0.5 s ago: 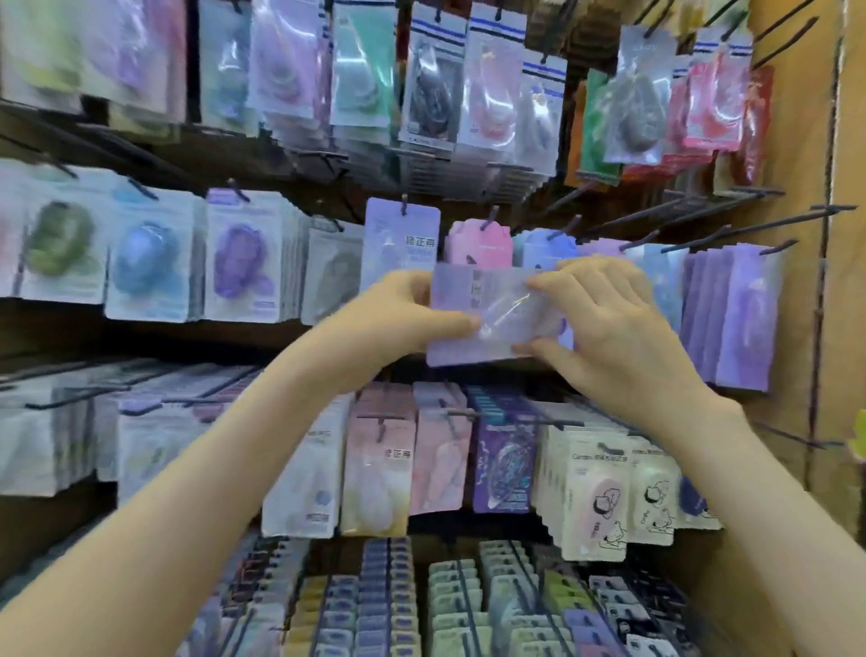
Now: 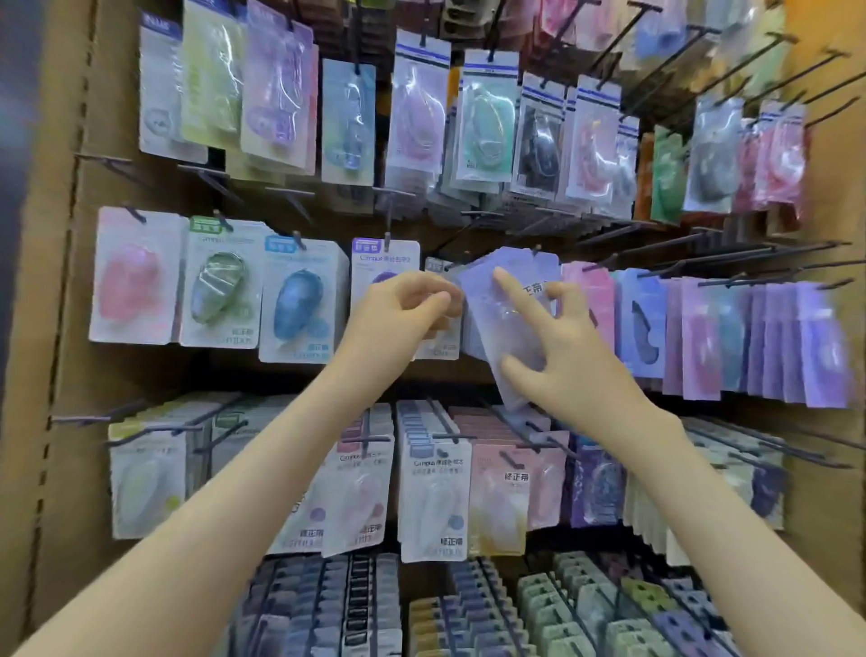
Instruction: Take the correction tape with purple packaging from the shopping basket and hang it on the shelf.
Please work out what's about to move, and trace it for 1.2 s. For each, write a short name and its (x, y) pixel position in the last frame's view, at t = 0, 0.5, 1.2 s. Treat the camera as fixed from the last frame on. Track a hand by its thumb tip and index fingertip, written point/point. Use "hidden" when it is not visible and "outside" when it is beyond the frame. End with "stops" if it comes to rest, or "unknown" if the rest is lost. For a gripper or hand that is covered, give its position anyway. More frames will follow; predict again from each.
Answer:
correction tape in purple packaging: (509, 328) (546, 294) (529, 306)
left hand: (445, 295)/(463, 294) (419, 314)/(421, 250) (412, 331)/(417, 270)
right hand: (503, 351)/(497, 265) (532, 294)/(549, 233) (515, 306)/(532, 255)

